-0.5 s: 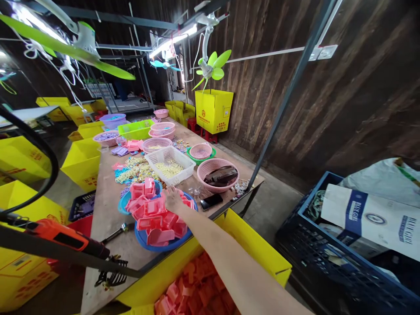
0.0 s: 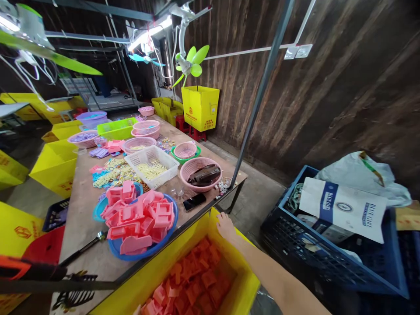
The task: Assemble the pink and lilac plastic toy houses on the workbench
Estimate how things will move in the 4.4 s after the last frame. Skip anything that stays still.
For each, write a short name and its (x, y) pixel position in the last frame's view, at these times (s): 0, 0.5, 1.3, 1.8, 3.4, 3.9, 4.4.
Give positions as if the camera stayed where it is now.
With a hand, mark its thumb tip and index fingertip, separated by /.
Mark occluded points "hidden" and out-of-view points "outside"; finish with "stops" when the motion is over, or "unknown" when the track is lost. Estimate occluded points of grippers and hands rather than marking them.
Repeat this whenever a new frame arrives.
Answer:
large handful of white figurines: (224, 185) (224, 185) (214, 212) (217, 212) (218, 218) (220, 222) (222, 226)
right hand: (217, 222)/(213, 217) (213, 195)/(214, 192) (217, 187)/(219, 181) (216, 187)/(216, 184) (219, 191)/(218, 189) (217, 192)/(216, 189) (217, 184)/(216, 184)

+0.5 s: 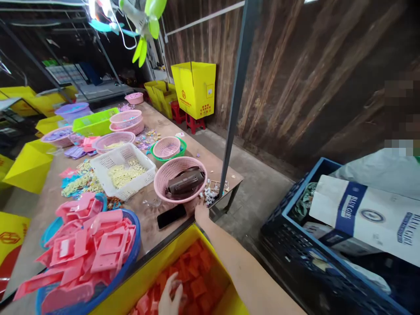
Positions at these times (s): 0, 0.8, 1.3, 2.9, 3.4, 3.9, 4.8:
large handful of white figurines: (210, 194) (191, 235) (196, 233) (191, 250) (192, 259) (191, 270) outside
left hand: (185, 273)/(180, 269) (192, 226)/(194, 223) (197, 226)/(198, 221) (181, 243)/(189, 232) (179, 251)/(190, 239) (176, 262)/(187, 247) outside
right hand: (193, 209)/(196, 204) (200, 197)/(204, 188) (200, 196)/(201, 193) (202, 203)/(202, 200) (200, 204)/(199, 200) (199, 196)/(199, 195) outside

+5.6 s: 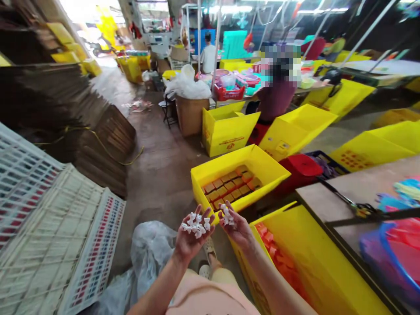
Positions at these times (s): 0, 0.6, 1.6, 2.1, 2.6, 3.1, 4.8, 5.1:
large handful of white figurines: (196, 225) (166, 168) (169, 109) (203, 102) (243, 104) (274, 100) (385, 148) (389, 155)
small handful of white figurines: (227, 215) (185, 163) (179, 101) (211, 100) (251, 99) (284, 97) (407, 143) (414, 150)
left hand: (193, 216)/(202, 204) (159, 159)/(163, 150) (169, 101)/(171, 95) (205, 94)/(209, 92) (247, 95)/(252, 97) (281, 94)/(287, 91) (408, 142)/outside (415, 148)/outside
right hand: (227, 212)/(226, 201) (182, 157)/(179, 154) (177, 97)/(178, 97) (211, 94)/(213, 97) (252, 94)/(253, 97) (285, 92)/(284, 95) (409, 140)/(415, 145) (418, 146)/(419, 153)

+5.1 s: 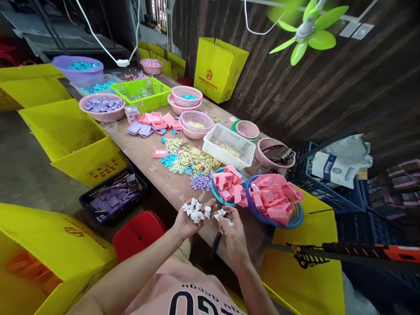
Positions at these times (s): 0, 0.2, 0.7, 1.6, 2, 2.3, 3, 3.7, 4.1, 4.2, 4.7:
large handful of white figurines: (196, 211) (201, 206) (196, 179) (198, 170) stops
small handful of white figurines: (224, 217) (229, 214) (211, 189) (203, 176) (200, 173) stops
left hand: (195, 199)/(205, 194) (201, 194)/(211, 190) (198, 171)/(206, 171) (197, 162)/(201, 160) (183, 174)/(187, 170) (171, 189)/(179, 185) (162, 168)/(163, 160) (153, 151)/(154, 146) (159, 128)/(160, 120) (161, 126)/(161, 121) (156, 134)/(160, 136)
right hand: (219, 215)/(222, 210) (224, 210)/(226, 205) (211, 183)/(213, 181) (210, 175)/(207, 171) (207, 175)/(208, 174) (200, 184)/(203, 184) (202, 186)/(204, 185) (202, 186)/(205, 187) (209, 165)/(211, 165) (210, 165)/(212, 165) (175, 159)/(177, 154)

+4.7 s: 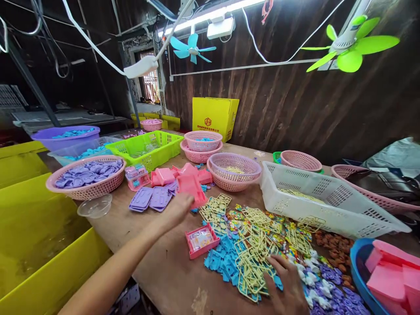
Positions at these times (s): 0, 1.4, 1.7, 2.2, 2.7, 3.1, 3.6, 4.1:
pink tray-shaped house panel: (190, 184) (228, 230) (221, 223) (191, 208) (194, 210) (194, 210) (194, 210) hidden
pink house shell pieces: (162, 177) (167, 172) (162, 167) (160, 230) (163, 229) (166, 230) stops
left hand: (187, 205)/(192, 207) (169, 174)/(160, 172) (165, 170)/(156, 163) (161, 236)/(152, 224) (169, 247)/(166, 228) outside outside outside
right hand: (256, 267)/(254, 250) (237, 248)/(234, 247) (227, 241)/(226, 241) (192, 220)/(192, 215) (204, 254)/(196, 246) outside outside outside

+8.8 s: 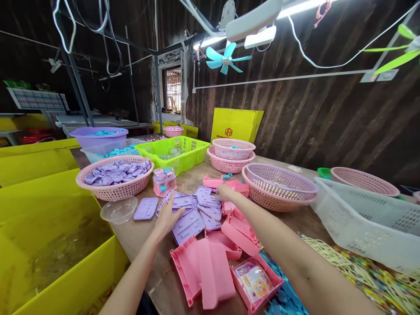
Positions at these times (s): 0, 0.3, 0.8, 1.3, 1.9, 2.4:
left hand: (182, 207)/(175, 193) (167, 207)/(158, 195) (152, 218)/(150, 210) (156, 217)/(157, 205) (208, 286)/(197, 256) unknown
right hand: (209, 193)/(209, 190) (212, 200)/(212, 197) (210, 191)/(211, 187) (222, 180)/(216, 173) unknown

